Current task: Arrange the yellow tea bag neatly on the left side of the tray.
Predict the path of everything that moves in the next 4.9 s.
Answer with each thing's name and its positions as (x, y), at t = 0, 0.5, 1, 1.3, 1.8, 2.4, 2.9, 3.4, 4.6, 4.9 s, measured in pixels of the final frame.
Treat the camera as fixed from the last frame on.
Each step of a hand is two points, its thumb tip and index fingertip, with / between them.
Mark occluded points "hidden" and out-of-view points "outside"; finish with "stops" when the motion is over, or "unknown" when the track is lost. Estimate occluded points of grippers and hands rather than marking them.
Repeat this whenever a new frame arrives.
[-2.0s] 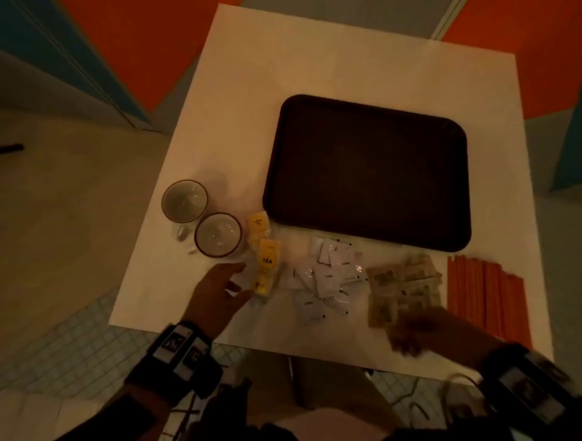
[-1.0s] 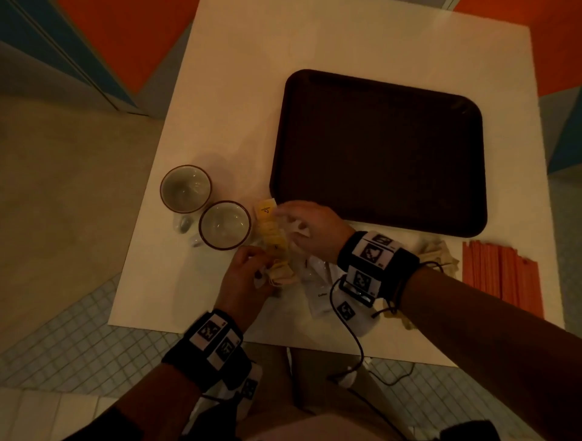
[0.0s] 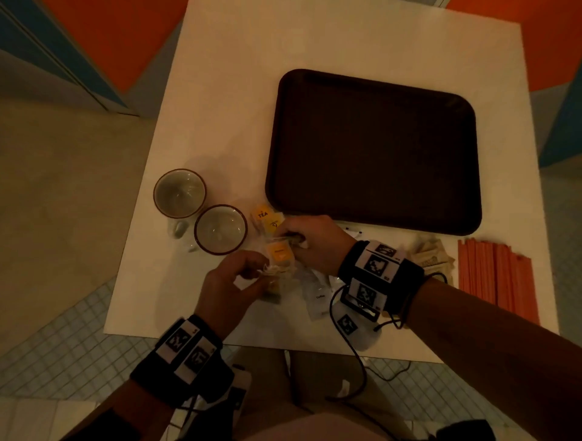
large bunch of yellow tea bags: (277, 268) (277, 266) (307, 126) (313, 89) (313, 75) (310, 84) (309, 86) (302, 86) (296, 89) (297, 87)
small bunch of yellow tea bags: (295, 239) (296, 236) (339, 152) (351, 117) (314, 109) (311, 106) (305, 107) (302, 107) (302, 107) (300, 119)
left hand: (269, 280)/(273, 266) (269, 274)/(273, 256) (303, 133)/(302, 110) (310, 87)/(303, 77) (302, 83)/(304, 72) (298, 116)/(296, 103) (299, 113)/(294, 100) (296, 95)/(288, 78) (286, 81)/(285, 72) (285, 118)/(283, 111)
right hand: (285, 245)/(272, 236) (287, 242)/(276, 235) (343, 148)/(338, 139) (351, 118)/(347, 111) (309, 115)/(302, 111) (313, 124)/(321, 106) (319, 119)/(314, 109) (319, 112)/(309, 91) (320, 103)/(312, 99) (308, 123)/(306, 116)

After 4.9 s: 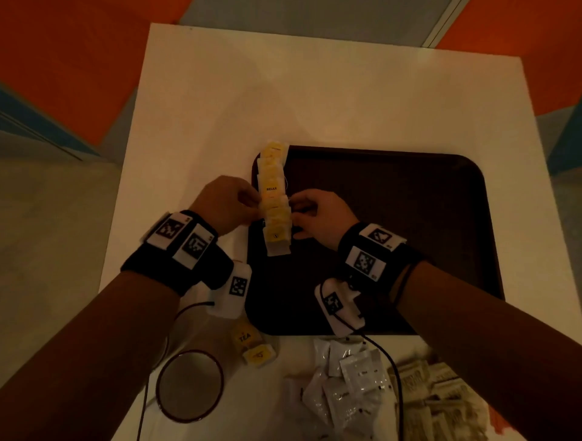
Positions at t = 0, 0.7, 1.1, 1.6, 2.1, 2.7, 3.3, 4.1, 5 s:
small bunch of yellow tea bags: (277, 231) (270, 236) (270, 235) (270, 235) (271, 235) (270, 241) (269, 241) stops
left hand: (262, 212)/(259, 202) (260, 208)/(261, 186) (253, 191)/(249, 163) (259, 176)/(259, 152) (269, 230)/(263, 212) (270, 241)/(259, 208) (262, 224)/(251, 194) (259, 212)/(253, 190) (258, 246)/(256, 226)
right hand: (290, 214)/(287, 203) (295, 216)/(271, 195) (294, 203)/(278, 183) (291, 181)/(280, 157) (282, 226)/(279, 214) (285, 237)/(277, 222) (281, 221)/(286, 215) (290, 221)/(289, 216) (283, 248)/(278, 237)

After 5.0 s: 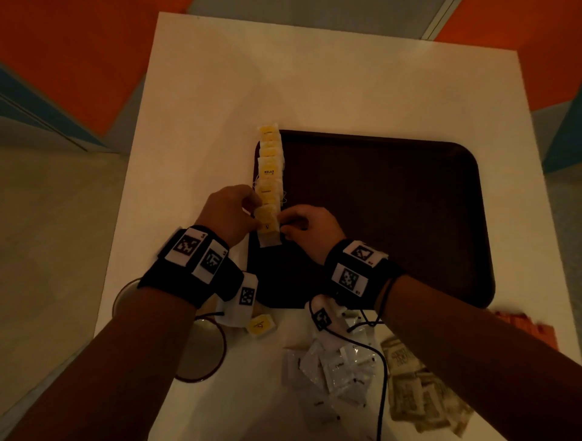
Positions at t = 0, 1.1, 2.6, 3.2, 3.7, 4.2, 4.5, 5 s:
yellow tea bag marked TEA: hidden (251, 315) (270, 237) (271, 241) stops
yellow tea bag: (261, 325) (287, 340) (271, 261) (269, 269) stops
left hand: (259, 224)/(258, 206) (261, 325)/(238, 310) (260, 229)/(264, 211) (264, 266)/(260, 251) (261, 239)/(265, 231) (256, 225)/(255, 211) (256, 218)/(259, 208) (261, 205)/(259, 190)
right hand: (284, 227)/(278, 217) (281, 343)/(284, 334) (277, 259)/(276, 243) (280, 267)/(283, 262) (288, 265)/(277, 247) (297, 251)/(282, 234) (295, 247)/(280, 230) (293, 236)/(276, 215)

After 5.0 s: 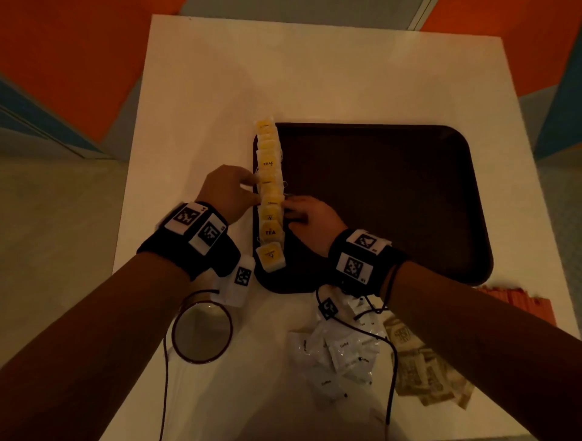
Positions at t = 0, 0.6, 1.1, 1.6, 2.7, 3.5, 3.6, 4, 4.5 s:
left hand: (260, 194)/(257, 180) (262, 192)/(261, 178) (257, 180)/(260, 175) (255, 177)/(256, 169) (264, 175)/(253, 178) (266, 183)/(263, 185) (267, 184)/(261, 186) (262, 200)/(257, 200) (270, 229)/(262, 230)
right hand: (293, 223)/(276, 204) (292, 208)/(278, 191) (297, 199)/(277, 183) (295, 210)/(278, 190) (295, 210)/(276, 198) (294, 213)/(277, 200) (297, 213)/(277, 202) (302, 224)/(278, 219) (284, 241)/(279, 232)

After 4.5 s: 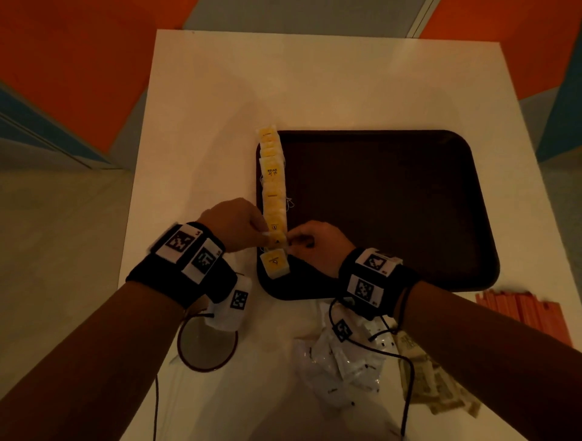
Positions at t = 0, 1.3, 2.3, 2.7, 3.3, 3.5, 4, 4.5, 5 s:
left hand: (274, 235)/(266, 236) (266, 234)/(265, 235) (264, 230)/(261, 228) (260, 227)/(256, 227) (257, 198)/(257, 194) (257, 191)/(259, 189) (256, 162)/(261, 145) (262, 149)/(270, 132) (250, 142)/(253, 119)
right hand: (288, 247)/(283, 238) (284, 263)/(285, 263) (290, 266)/(292, 259) (285, 261)/(292, 256) (290, 230)/(289, 211) (294, 218)/(289, 198) (279, 193)/(280, 169) (274, 176)/(276, 149) (300, 171)/(298, 145)

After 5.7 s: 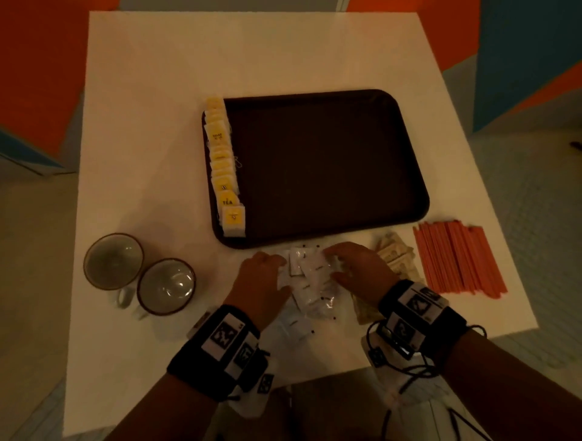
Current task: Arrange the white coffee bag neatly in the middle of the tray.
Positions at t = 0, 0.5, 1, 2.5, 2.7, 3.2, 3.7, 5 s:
bunch of white coffee bags: (307, 280) (303, 283) (286, 282) (293, 267) (295, 268) (286, 254) (274, 254) (290, 231)
left hand: (290, 283)/(285, 259) (272, 279)/(267, 269) (271, 266)/(276, 266) (275, 273)/(267, 283) (283, 271)/(271, 273) (264, 224)/(283, 233) (246, 212)/(256, 212) (272, 228)/(272, 237)
right hand: (331, 271)/(322, 250) (326, 273)/(317, 258) (294, 271)/(291, 268) (322, 269)/(307, 239) (314, 274)/(295, 248) (303, 257)/(293, 243) (294, 256)/(284, 240) (317, 206)/(317, 205)

